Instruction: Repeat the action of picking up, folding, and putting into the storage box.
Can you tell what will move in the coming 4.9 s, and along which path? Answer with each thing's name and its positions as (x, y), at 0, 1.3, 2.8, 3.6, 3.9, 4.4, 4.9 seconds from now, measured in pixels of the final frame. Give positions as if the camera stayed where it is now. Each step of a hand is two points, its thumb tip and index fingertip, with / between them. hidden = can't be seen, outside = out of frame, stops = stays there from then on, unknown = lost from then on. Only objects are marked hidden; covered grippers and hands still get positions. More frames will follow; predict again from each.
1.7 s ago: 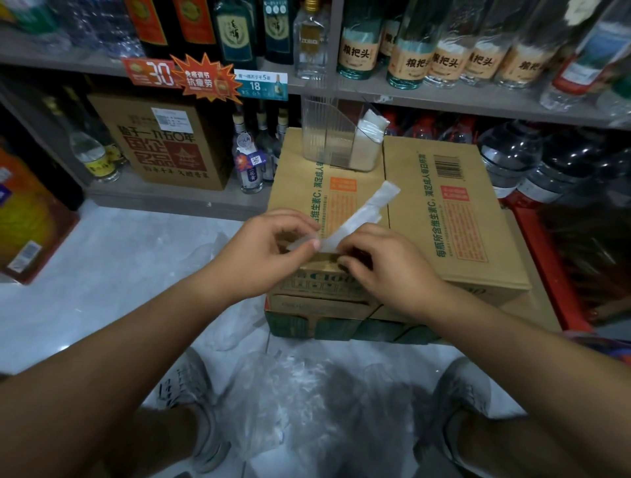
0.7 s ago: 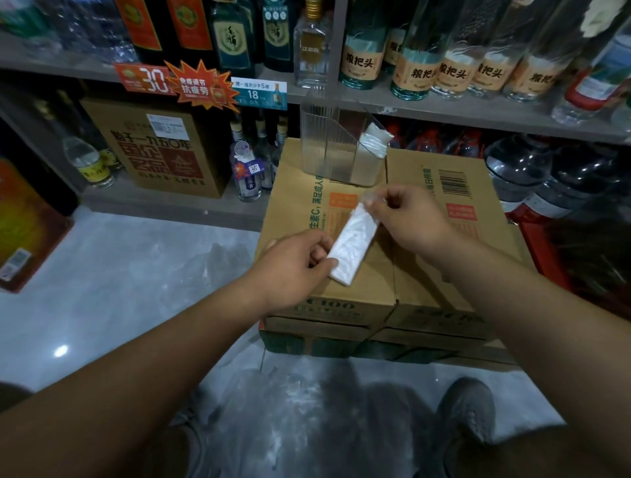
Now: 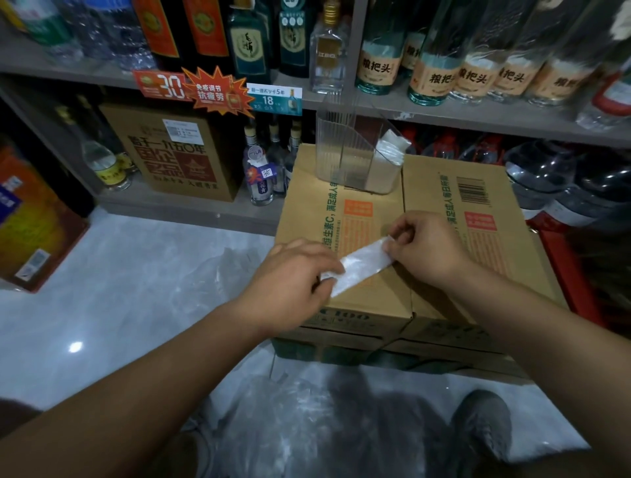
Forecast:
translucent white plastic bag: (359, 265) (360, 258) (354, 298) (375, 264) (425, 158) (403, 118) (396, 133)
left hand: (333, 276)/(345, 266) (355, 290)/(358, 252) (341, 310)/(347, 290) (357, 273)/(349, 278) (346, 233)/(345, 217) (360, 129)/(311, 111) (354, 126)/(334, 114)
right hand: (388, 243)/(390, 240) (364, 281)/(362, 280) (357, 275)/(358, 272) (366, 274)/(370, 264) (420, 162)/(418, 163) (406, 124)/(406, 122) (395, 138)/(393, 137)

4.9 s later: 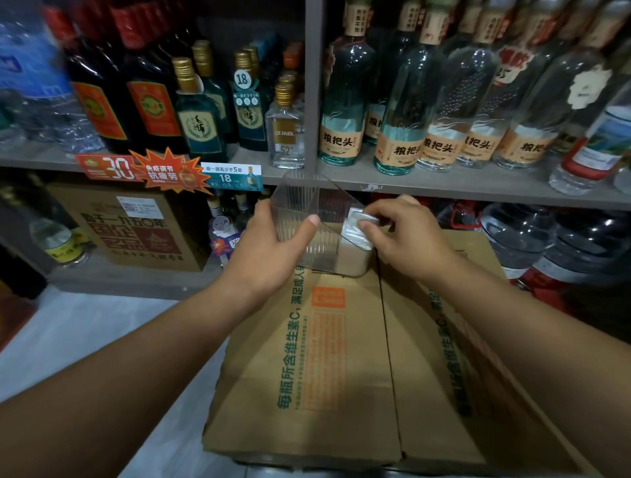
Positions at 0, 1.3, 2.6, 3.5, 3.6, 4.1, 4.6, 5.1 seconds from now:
translucent white plastic bag: (361, 219) (356, 231) (359, 237) stops
translucent white plastic bag: hidden hidden hidden outside outside outside outside (368, 387)
left hand: (313, 214)/(292, 197) (315, 214)/(291, 200) (303, 401)/(297, 402) outside outside outside outside (359, 442)/(341, 439)
right hand: (362, 220)/(361, 216) (340, 267)/(349, 228) (383, 448)/(381, 432) outside outside outside outside (403, 351)/(422, 335)

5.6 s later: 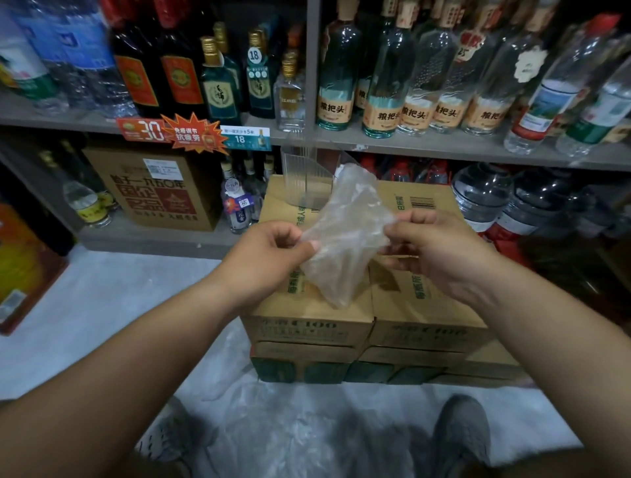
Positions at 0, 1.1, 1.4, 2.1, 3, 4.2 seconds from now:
translucent white plastic bag: (345, 232) (338, 230) (333, 221) (315, 232) (314, 244) (324, 261)
left hand: (320, 242)/(310, 258) (301, 243)/(294, 247) (301, 235)/(292, 235) (284, 244)/(277, 243) (262, 263)/(258, 268) (275, 215)/(277, 227)
right hand: (382, 232)/(383, 233) (403, 189)/(400, 200) (348, 263)/(352, 249) (342, 284)/(338, 254) (409, 286)/(411, 284) (413, 244)/(415, 247)

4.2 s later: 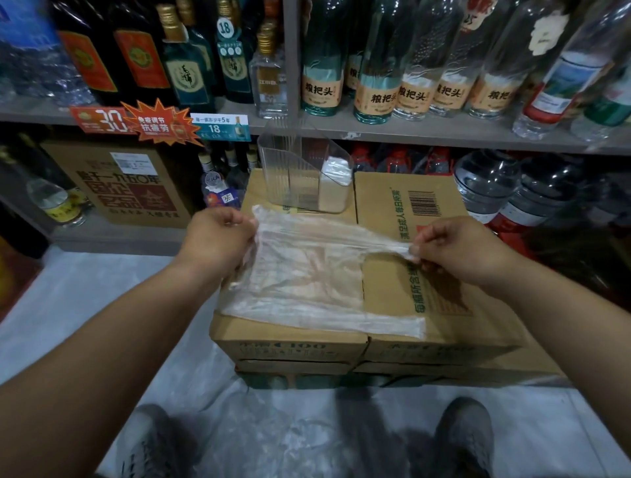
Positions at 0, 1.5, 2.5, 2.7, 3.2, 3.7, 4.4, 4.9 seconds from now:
translucent white plastic bag: (311, 271) (326, 271) (318, 269) (316, 270) (319, 268) (309, 269) stops
left hand: (252, 220)/(255, 233) (255, 218)/(249, 223) (280, 269)/(258, 226) (284, 276)/(280, 242) (301, 264)/(283, 225) (279, 266)/(276, 218) (286, 315)/(290, 309) (280, 294)/(283, 294)
right hand: (412, 250)/(413, 253) (426, 222)/(422, 223) (350, 275)/(360, 230) (348, 289)/(352, 254) (333, 259)/(348, 224) (340, 263)/(340, 241) (318, 318)/(321, 308) (325, 313)/(326, 304)

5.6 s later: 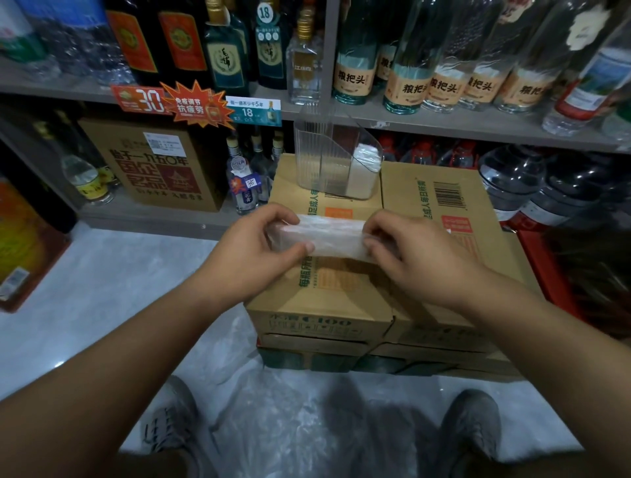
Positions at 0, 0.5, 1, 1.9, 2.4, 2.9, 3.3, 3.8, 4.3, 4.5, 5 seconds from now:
translucent white plastic bag: (335, 238) (333, 232) (343, 269) (343, 273) (343, 273) (344, 265) (340, 260) (349, 262) (346, 265) (347, 266) (330, 275)
left hand: (309, 246)/(299, 226) (296, 232)/(286, 217) (321, 257)/(321, 227) (325, 286)/(324, 237) (330, 304)/(322, 290) (315, 278)/(301, 282) (282, 251)/(273, 263) (326, 289)/(324, 244) (330, 300)/(319, 250) (324, 305)/(315, 252) (288, 319)/(293, 288)
right hand: (365, 240)/(364, 240) (359, 213)/(356, 217) (352, 250)/(348, 249) (352, 308)/(354, 286) (351, 304)/(355, 292) (374, 264)/(374, 266) (374, 244)/(384, 250) (374, 247)/(383, 241) (368, 284)/(369, 240) (367, 287)/(371, 244) (328, 315)/(325, 290)

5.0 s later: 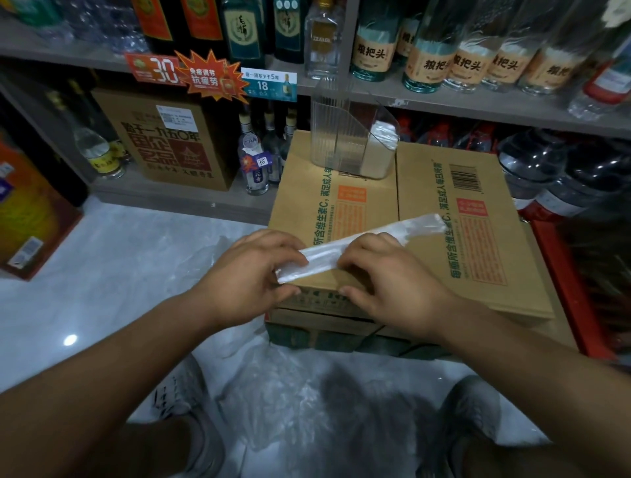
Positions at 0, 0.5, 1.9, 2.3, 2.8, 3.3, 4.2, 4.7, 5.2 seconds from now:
translucent white plastic bag: (343, 250) (330, 253) (365, 236) (355, 248) (338, 241) (340, 244) (337, 251) stops
left hand: (300, 292)/(305, 262) (301, 253)/(303, 255) (350, 254)/(344, 252) (339, 252)/(340, 245) (304, 231)/(316, 223) (336, 282)/(324, 233) (318, 285)/(324, 273) (335, 278)/(337, 248) (336, 270)/(333, 252)
right hand: (340, 289)/(337, 265) (331, 270)/(331, 252) (391, 202)/(391, 210) (375, 221)/(371, 216) (377, 236)/(370, 225) (354, 261)/(354, 221) (343, 309)/(341, 269) (348, 268)/(346, 269) (356, 260)/(356, 264)

